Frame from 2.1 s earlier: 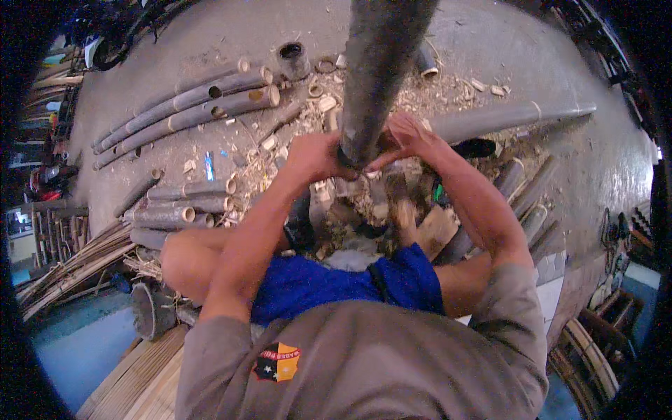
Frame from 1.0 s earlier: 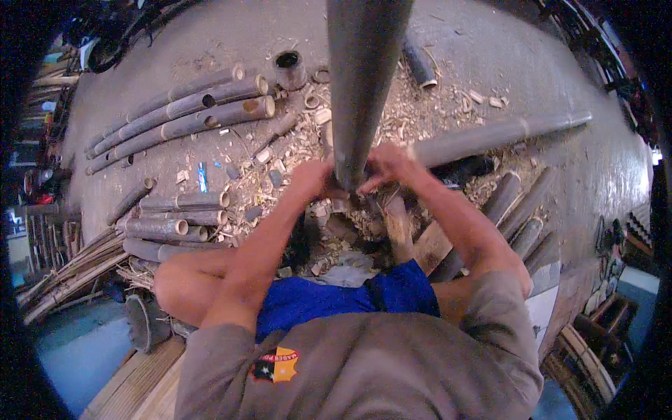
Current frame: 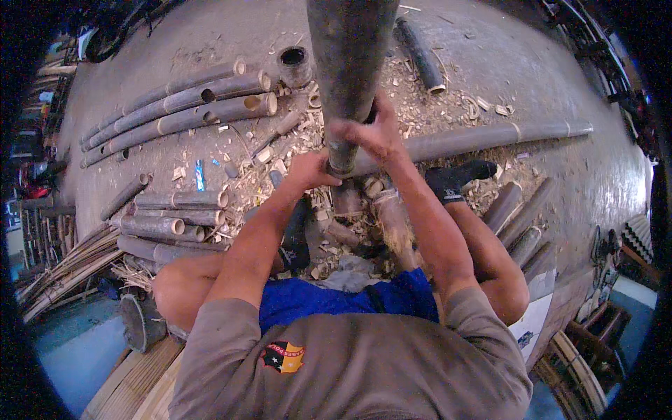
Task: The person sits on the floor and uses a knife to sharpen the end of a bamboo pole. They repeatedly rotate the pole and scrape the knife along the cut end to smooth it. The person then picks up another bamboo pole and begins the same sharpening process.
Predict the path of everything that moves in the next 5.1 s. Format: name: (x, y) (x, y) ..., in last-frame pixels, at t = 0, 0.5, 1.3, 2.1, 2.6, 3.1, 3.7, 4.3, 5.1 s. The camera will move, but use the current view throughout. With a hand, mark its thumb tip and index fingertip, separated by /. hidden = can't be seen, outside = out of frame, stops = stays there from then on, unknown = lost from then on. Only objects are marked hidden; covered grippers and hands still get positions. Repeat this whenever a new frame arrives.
shorter dark bamboo pole: (346, 79) (329, 79) (378, 38) outside (355, 108) (365, 85) stops
long bamboo pole with a hole near its end: (457, 142) (457, 142) (457, 142) (457, 142) (457, 142) (436, 140) (428, 158) (451, 162) (451, 160)
wooden-handled carving knife: (342, 233) (342, 233) (342, 233) (342, 233) (342, 233) (342, 233) (342, 233) (337, 218) (359, 209)
left hand: (335, 186)/(330, 160) (330, 189)/(321, 162) (396, 128)/(358, 71) (458, 111)/(399, 37) (336, 124)/(317, 118) (323, 186)/(316, 157) (319, 182)/(309, 155) (322, 180)/(312, 153) (323, 186)/(313, 159)
right hand: (324, 127)/(344, 79) (297, 104)/(312, 58) (371, 87)/(375, 44) (440, 56)/(446, 15) (359, 166)/(369, 166) (394, 132)/(412, 141) (346, 200)/(359, 190) (331, 230)/(346, 208) (369, 223)/(359, 196)

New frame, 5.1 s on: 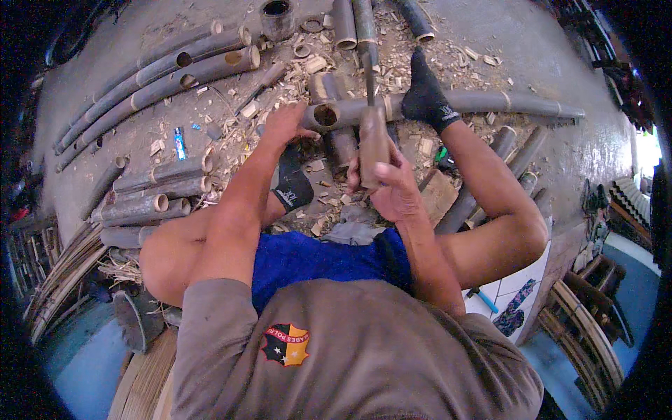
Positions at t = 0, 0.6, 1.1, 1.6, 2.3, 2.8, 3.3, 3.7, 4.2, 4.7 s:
long bamboo pole with a hole near its end: (446, 103) (398, 98) stops
wooden-handled carving knife: (373, 136) (364, 55) (344, 53) (308, 51) (303, 53) (259, 117) (264, 110) (318, 82) (360, 92) (351, 76)
left hand: (314, 136)/(301, 109) (346, 50)/(347, 53) (337, 57)/(338, 74) (306, 71)/(312, 82) (310, 78)/(304, 78) (303, 125)/(284, 122) (291, 122)/(280, 120) (307, 92)/(317, 91) (366, 84)/(352, 110) (354, 56)/(350, 76)
right hand: (386, 151)/(366, 129) (369, 58)/(383, 48) (340, 43)/(343, 47) (293, 56)/(303, 57) (285, 59)/(294, 58) (255, 129)/(258, 114) (258, 127)/(254, 109) (295, 79)/(297, 74) (368, 61)/(364, 64) (360, 47)/(357, 51)

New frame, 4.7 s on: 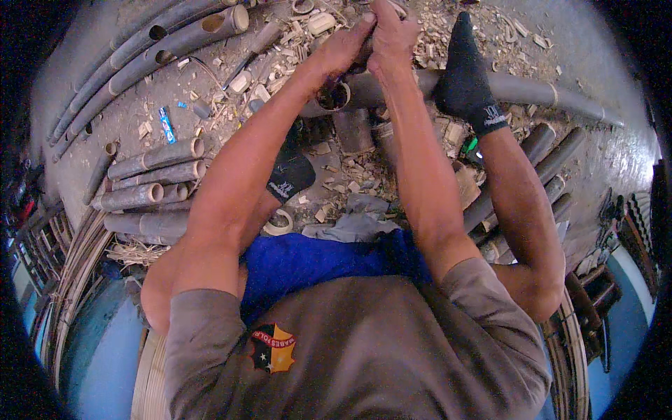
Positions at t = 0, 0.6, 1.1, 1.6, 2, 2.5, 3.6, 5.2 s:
long bamboo pole with a hole near its end: (433, 84) (433, 84) (433, 84) (433, 84) (433, 84) (433, 84) (487, 85) (481, 81)
wooden-handled carving knife: (366, 50) (307, 51) (290, 56) (309, 45) (380, 53) (319, 53) (355, 135) (288, 130)
left hand: (371, 20)/(365, 39) (302, 37)/(311, 70) (304, 65)/(308, 85) (283, 49)/(311, 46) (376, 47)/(370, 47) (317, 38)/(304, 40) (310, 112)/(300, 87) (315, 98)/(310, 82)
right hand: (380, 7)/(375, 11) (284, 19)/(286, 27) (262, 43)/(262, 51) (284, 29)/(289, 25) (372, 21)/(375, 24) (297, 16)/(293, 17) (347, 157)/(351, 127) (297, 83)/(291, 90)

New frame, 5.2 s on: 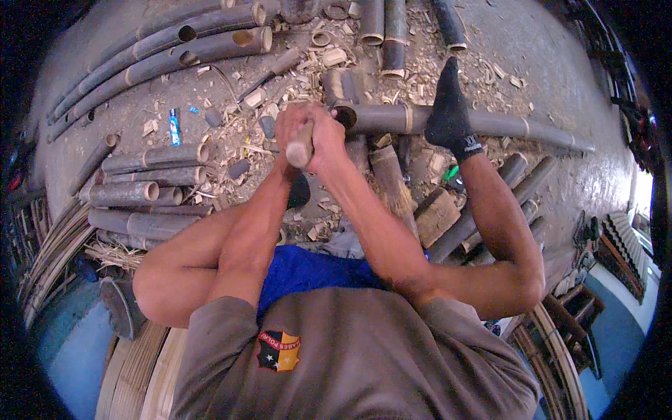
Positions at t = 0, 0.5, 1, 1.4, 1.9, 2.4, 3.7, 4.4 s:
wooden-handled carving knife: (303, 143) (359, 152) (347, 153) (310, 149) (350, 152) (382, 129) (385, 67) (313, 64)
left hand: (327, 121)/(324, 107) (331, 135)/(320, 107) (325, 137)/(318, 110) (314, 120)/(317, 106) (331, 134)/(323, 109) (335, 142)/(322, 112) (377, 49)/(377, 80) (313, 80)/(323, 92)
right hand: (319, 103)/(312, 109) (346, 160)/(348, 154) (334, 158)/(337, 156) (318, 112)/(313, 119) (335, 138)/(336, 142) (369, 140)/(375, 134) (387, 46)/(387, 48) (289, 73)/(295, 71)

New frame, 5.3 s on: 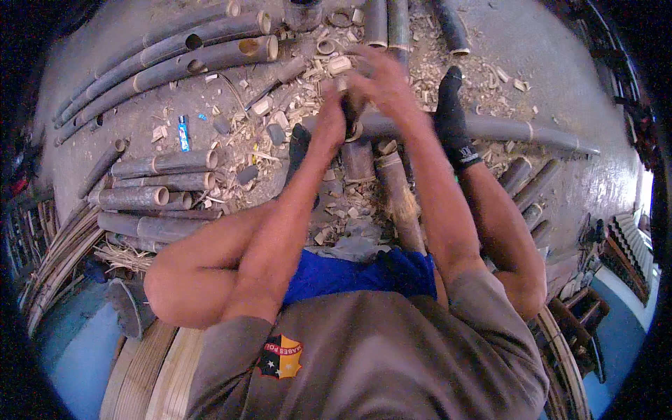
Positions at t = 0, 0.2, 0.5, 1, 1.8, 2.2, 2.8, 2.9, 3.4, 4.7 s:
long bamboo pole with a hole near its end: (470, 126) (470, 126) (470, 126) (478, 126) (453, 122) (452, 124) (450, 120) (454, 124) stops
wooden-handled carving knife: (350, 100) (392, 102) (380, 169) (385, 173) (339, 175) (333, 165) (333, 166) (349, 170) (373, 166) (389, 159)
left hand: (331, 89)/(345, 90) (408, 66)/(383, 79) (307, 48)/(303, 34) (310, 140)/(311, 104) (334, 141)/(324, 109) (337, 128)/(322, 113) (342, 128)/(320, 108) (349, 135)/(322, 111) (354, 137)/(320, 115) (352, 148)/(332, 112)
right hand: (345, 84)/(348, 60) (396, 120)/(410, 96) (375, 157)/(380, 146) (382, 161)/(380, 159) (336, 156)/(336, 163) (333, 145)/(335, 152) (339, 139)/(333, 145) (350, 145)/(343, 150) (357, 141)/(358, 153) (362, 148)/(376, 166)

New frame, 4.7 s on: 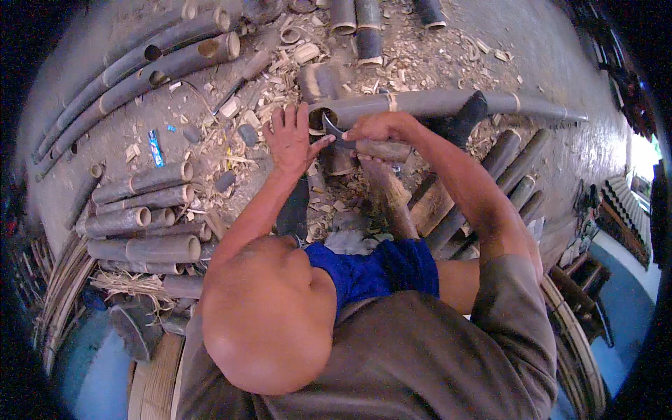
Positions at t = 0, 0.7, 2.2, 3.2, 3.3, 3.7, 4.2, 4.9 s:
long bamboo pole with a hole near its end: (436, 103) (432, 104) (448, 99) (470, 104) (471, 103) (441, 95) (437, 110) (437, 110)
wooden-handled carving knife: (370, 147) (301, 183) (354, 178) (348, 188) (347, 188) (345, 196) (398, 196) (380, 198)
left hand: (330, 139)/(303, 104) (313, 140)/(304, 98) (297, 134)/(298, 96) (315, 138)/(314, 125) (315, 136)/(314, 123) (297, 143)/(292, 108) (296, 147)/(295, 113) (305, 148)/(299, 110)
right hand: (340, 138)/(358, 155) (314, 152)/(302, 161) (348, 186)/(339, 166) (341, 202)/(345, 184) (343, 203)/(345, 186) (354, 214)/(355, 203) (398, 206)/(408, 185) (390, 195)/(391, 186)

